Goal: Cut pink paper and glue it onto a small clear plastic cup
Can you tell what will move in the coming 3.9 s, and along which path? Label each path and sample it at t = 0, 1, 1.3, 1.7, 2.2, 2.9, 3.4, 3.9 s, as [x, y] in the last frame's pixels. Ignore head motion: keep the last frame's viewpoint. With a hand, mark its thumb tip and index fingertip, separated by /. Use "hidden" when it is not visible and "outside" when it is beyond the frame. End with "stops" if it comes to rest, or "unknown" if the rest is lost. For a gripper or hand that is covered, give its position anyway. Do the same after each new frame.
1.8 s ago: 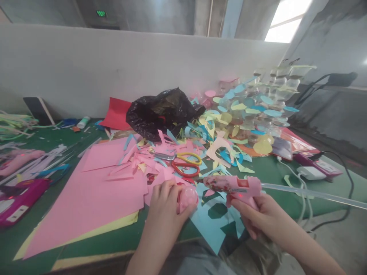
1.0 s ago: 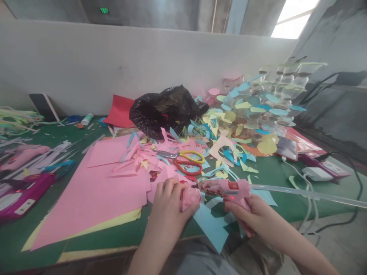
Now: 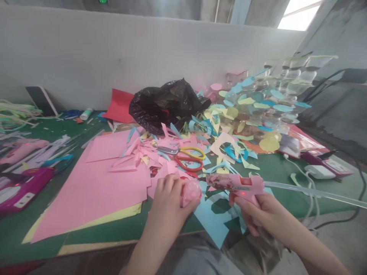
pink hot glue gun: [241, 186] [238, 189] [241, 188] [238, 191] [237, 191] [241, 185] [230, 188] [230, 188]
right hand: [228, 198]/[250, 227] [227, 201]/[256, 231] [230, 201]/[253, 228] [228, 205]/[256, 235] [227, 204]/[254, 231] [228, 199]/[252, 227] [220, 201]/[247, 226] [221, 200]/[239, 221]

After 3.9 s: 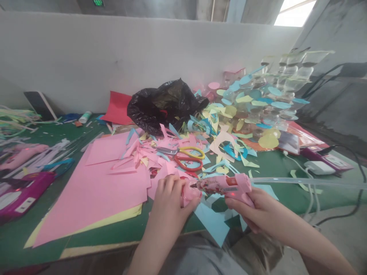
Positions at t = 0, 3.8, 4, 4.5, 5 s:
pink hot glue gun: [229, 186] [260, 156] stops
small clear plastic cup: hidden hidden [170, 118] [193, 165] [192, 177]
left hand: [194, 195]/[189, 185] [171, 111]/[171, 106] [171, 124]/[171, 118] [185, 170]/[181, 172] [182, 180]/[181, 184]

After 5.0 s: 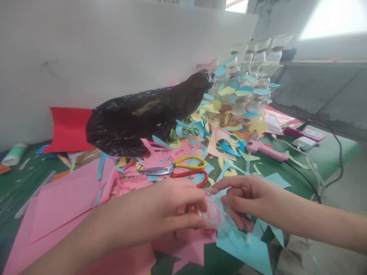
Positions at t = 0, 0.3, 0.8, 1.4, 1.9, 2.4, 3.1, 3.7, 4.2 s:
small plastic cup with pink paper: [209, 217] [209, 217] [209, 217] [209, 217] [204, 214] [198, 206] [168, 187] stops
small clear plastic cup: [213, 208] [214, 206] [212, 203] [213, 203] [213, 206] [222, 189] [186, 180] [185, 181] [185, 176]
left hand: [206, 221]/[205, 227] [206, 219]/[207, 227] [206, 213]/[200, 222] [205, 216]/[202, 223] [212, 241]/[205, 205] [208, 214]/[202, 199] [175, 190]/[172, 176] [173, 188]/[171, 177] [175, 187]/[170, 174]
right hand: [215, 203]/[206, 198] [215, 200]/[204, 194] [214, 196]/[205, 194] [215, 198]/[206, 200] [223, 195]/[201, 189] [219, 201]/[210, 176] [195, 190]/[173, 166] [194, 189]/[174, 169] [190, 186]/[173, 163]

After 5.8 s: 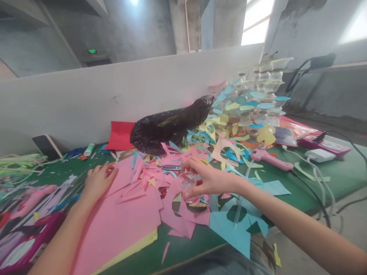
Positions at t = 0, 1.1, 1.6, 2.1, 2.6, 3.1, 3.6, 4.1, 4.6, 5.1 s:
small pink paper square: [118, 176] [116, 176] [107, 163] [145, 146] [182, 144] [189, 148] [191, 149] [192, 151] [192, 151] [204, 141]
right hand: [184, 197]/[182, 175] [190, 158]/[189, 167] [197, 146]/[195, 155] [193, 153]/[186, 145] [195, 150]/[187, 151] [194, 145]/[197, 150] [195, 144]/[193, 141] [195, 143]/[195, 147] [197, 141]/[196, 143] [186, 159]/[184, 155]

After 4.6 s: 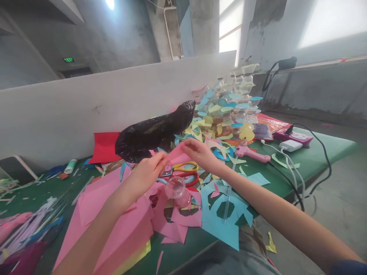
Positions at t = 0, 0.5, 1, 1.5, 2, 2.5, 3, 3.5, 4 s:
small pink paper square: [177, 157] [186, 146] [181, 144] [176, 144] [175, 146] [174, 157] [176, 154] [178, 156] [177, 160]
left hand: [167, 159]/[164, 168] [173, 156]/[172, 166] [173, 155]/[172, 160] [170, 155]/[168, 161] [170, 155]/[165, 164] [167, 154]/[165, 159] [167, 154]/[165, 159] [165, 153]/[169, 152] [171, 156]/[172, 153]
right hand: [182, 146]/[182, 149] [172, 165]/[171, 161] [176, 155]/[177, 162] [192, 133]/[189, 144] [185, 140]/[184, 150] [179, 154]/[183, 162] [181, 153]/[176, 152] [183, 149]/[178, 149] [181, 155]/[174, 149]

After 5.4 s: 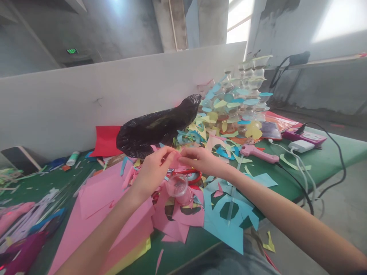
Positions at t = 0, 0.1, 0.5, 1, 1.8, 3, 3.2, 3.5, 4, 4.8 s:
small pink paper square: [176, 159] [177, 159] [176, 160] [175, 160] [174, 161] [183, 158] [182, 157] [184, 151] [177, 151] [143, 151]
left hand: [175, 153]/[178, 157] [175, 153]/[177, 157] [175, 153]/[177, 157] [174, 153]/[176, 157] [174, 153]/[174, 158] [179, 154]/[176, 164] [178, 153]/[171, 167] [174, 152]/[169, 162] [174, 152]/[172, 155] [145, 150]/[142, 152]
right hand: [179, 159]/[188, 165] [178, 159]/[189, 165] [179, 161]/[183, 166] [178, 163]/[184, 167] [179, 163]/[184, 170] [184, 145]/[186, 151] [185, 144]/[187, 150] [189, 138]/[192, 145] [184, 144]/[186, 152] [182, 168]/[189, 168]

